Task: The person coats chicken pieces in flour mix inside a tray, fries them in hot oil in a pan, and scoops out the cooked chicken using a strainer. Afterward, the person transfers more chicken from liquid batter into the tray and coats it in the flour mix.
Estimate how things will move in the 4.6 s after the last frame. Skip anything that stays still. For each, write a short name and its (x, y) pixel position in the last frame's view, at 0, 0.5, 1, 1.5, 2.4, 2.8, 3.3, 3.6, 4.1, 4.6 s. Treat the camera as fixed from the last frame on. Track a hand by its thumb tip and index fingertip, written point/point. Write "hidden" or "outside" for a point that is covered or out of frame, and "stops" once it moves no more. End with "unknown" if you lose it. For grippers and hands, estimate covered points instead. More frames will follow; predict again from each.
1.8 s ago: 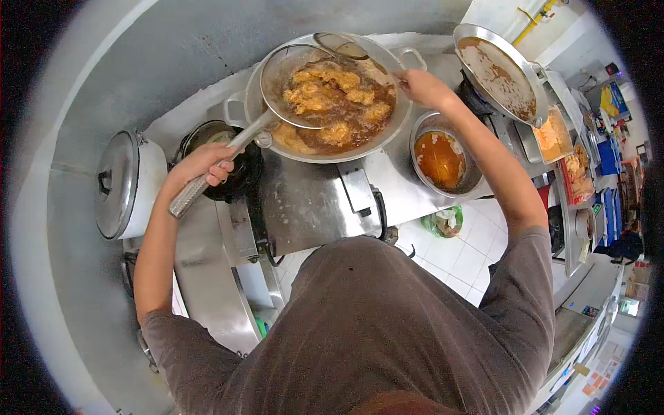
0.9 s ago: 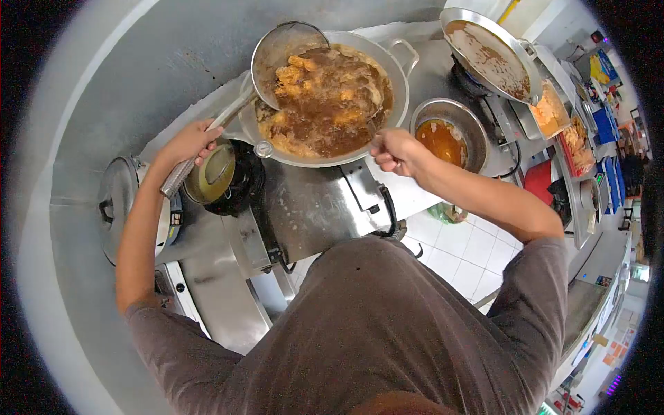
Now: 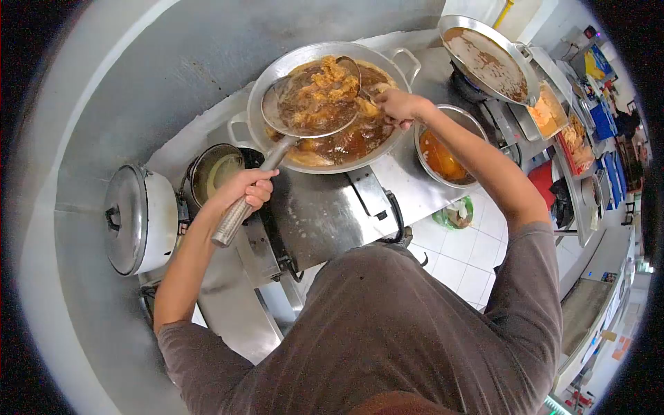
large mesh strainer with thick steel handle: (301, 110) (318, 110) (348, 104) (384, 97) (404, 117) (451, 134) (475, 156) (459, 158) stops
small fine-mesh skimmer with thin handle: (348, 79) (352, 77) (367, 52) (376, 53) (415, 21) (478, 63) (516, 88) (462, 74) (386, 99) (327, 130)
batch of golden fried chicken pieces: (322, 91) (332, 96) (356, 84) (385, 80) (408, 88) (459, 109) (485, 144) (469, 150) stops
left hand: (272, 170)/(277, 172) (318, 180)/(315, 181) (369, 188)/(366, 180) (412, 185)/(405, 173) (416, 220)/(414, 200) (450, 261)/(445, 236) (462, 245)/(459, 233) (447, 232)/(444, 221) (397, 226)/(404, 225) (337, 321)/(341, 316)
right hand: (380, 112)/(379, 116) (397, 110)/(388, 110) (426, 76)/(419, 77) (426, 74)/(411, 67) (479, 86)/(461, 68) (539, 136)/(526, 113) (561, 180)/(554, 159) (522, 152)/(511, 134) (421, 114)/(410, 110) (378, 135)/(366, 130)

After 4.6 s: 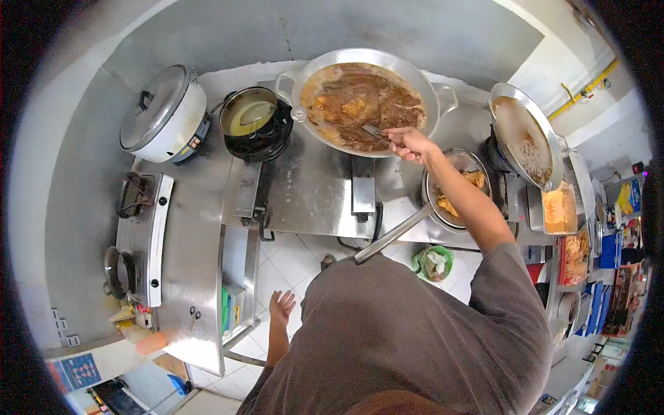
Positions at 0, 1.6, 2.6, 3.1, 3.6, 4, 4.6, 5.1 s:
small fine-mesh skimmer with thin handle: (353, 114) (485, 157) (488, 162) (461, 108) (379, 106) (334, 86) (407, 103) (482, 164)
small scoop of fried chicken pieces: (344, 108) (482, 150) (463, 184) (448, 179) hidden hidden hidden hidden
single fried chicken piece: hidden hidden hidden hidden hidden (330, 80) (395, 98) (478, 167)
left hand: (275, 292)/(281, 291) (289, 269)/(297, 272) (396, 250)/(398, 246) (349, 212)/(354, 215) (285, 323)/(287, 328) (279, 317)/(284, 318) (262, 292)/(266, 293) (294, 276)/(294, 275)
right hand: (391, 137)/(384, 131) (522, 222)/(514, 210) (523, 218)/(518, 204) (510, 186)/(503, 172) (410, 125)/(402, 118) (370, 112)/(366, 107) (457, 164)/(448, 152) (505, 227)/(503, 213)

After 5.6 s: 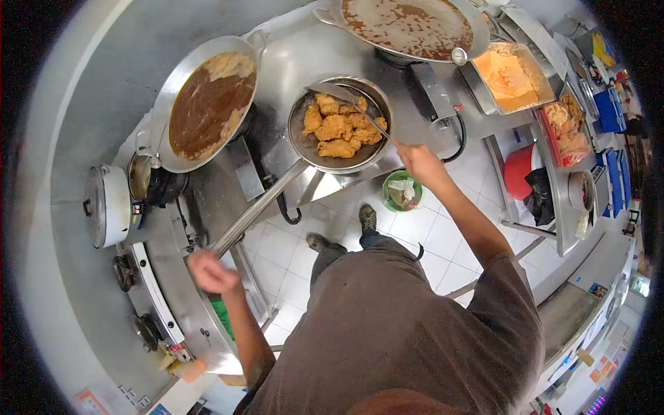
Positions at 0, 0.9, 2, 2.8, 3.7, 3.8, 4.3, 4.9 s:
large mesh strainer with thick steel handle: (332, 137) (335, 137) (344, 128) stops
small fine-mesh skimmer with thin handle: (340, 95) (360, 80) (354, 98) stops
left hand: (218, 254)/(217, 250) (311, 212)/(300, 218) (443, 175)/(442, 164) (542, 135)/(539, 130) (529, 65)/(524, 67) (532, 62)/(528, 63) (530, 60)/(532, 67) (526, 69)/(530, 70)
right hand: (405, 154)/(397, 141) (418, 173)/(416, 152) (481, 259)/(486, 254) (553, 195)/(552, 190) (532, 61)/(531, 60) (538, 64)/(535, 62) (534, 71)/(531, 67) (539, 62)/(534, 57)

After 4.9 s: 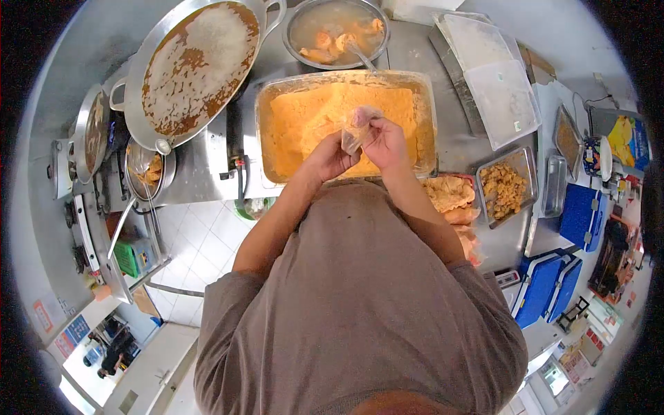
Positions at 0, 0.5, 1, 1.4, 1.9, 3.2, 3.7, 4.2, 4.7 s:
left hand: (345, 128)/(356, 129) (345, 105)/(358, 110) (353, 132)/(349, 127) (370, 134)/(367, 132) (379, 136)/(374, 136) (315, 129)/(313, 137) (342, 129)/(344, 135) (344, 132)/(339, 133) (337, 122)/(353, 125)
right hand: (375, 120)/(364, 109) (366, 125)/(346, 125) (376, 104)/(366, 95) (390, 105)/(386, 105) (397, 109)/(391, 109) (411, 118)/(407, 116) (354, 141)/(358, 134) (360, 133)/(364, 128) (377, 127)/(364, 125)

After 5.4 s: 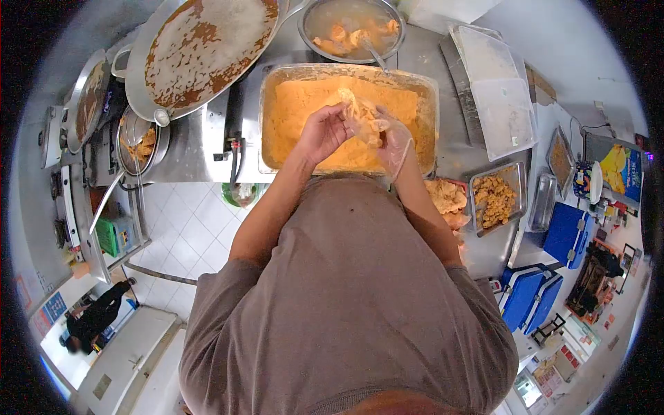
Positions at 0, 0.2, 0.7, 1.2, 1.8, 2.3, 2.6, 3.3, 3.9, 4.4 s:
wire scoop with flat metal handle: (367, 47) (367, 47) (367, 47) (367, 47) (367, 47) (367, 47) (367, 47) (370, 50) (359, 25) (364, 27)
left hand: (338, 101)/(356, 103) (347, 114)/(359, 117) (320, 89)/(343, 81) (353, 98)/(356, 88) (331, 83)/(349, 86) (330, 68)/(357, 60) (303, 64)/(313, 47) (305, 139)/(297, 129) (301, 147)/(295, 142) (301, 147)/(295, 145)
right hand: (378, 112)/(367, 107) (389, 110)/(373, 107) (393, 112)/(383, 110) (366, 113)/(371, 107) (340, 127)/(340, 125) (342, 133)/(341, 129) (339, 132)/(337, 129) (392, 77)/(396, 79) (359, 41)/(355, 46) (394, 51)/(399, 53)

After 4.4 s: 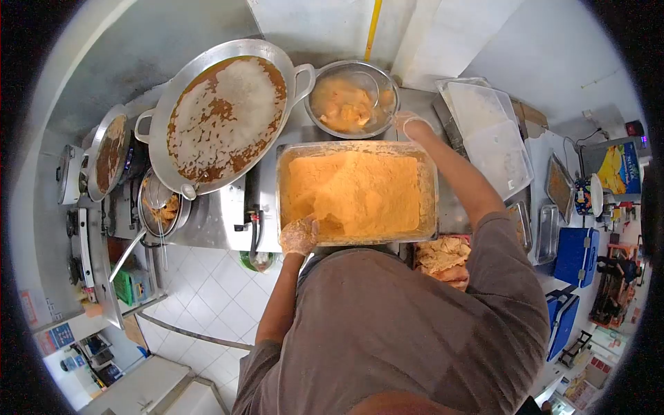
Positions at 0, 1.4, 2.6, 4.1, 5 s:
wire scoop with flat metal handle: (363, 99) (351, 108) (362, 100) (375, 165) (375, 84)
raw battered chicken pieces: (347, 106) (336, 104) (359, 93) (367, 163) (357, 190)
right hand: (392, 123)/(397, 124) (360, 122)/(363, 130) (384, 147)/(390, 152) (415, 224)/(418, 216) (409, 127)/(414, 124)

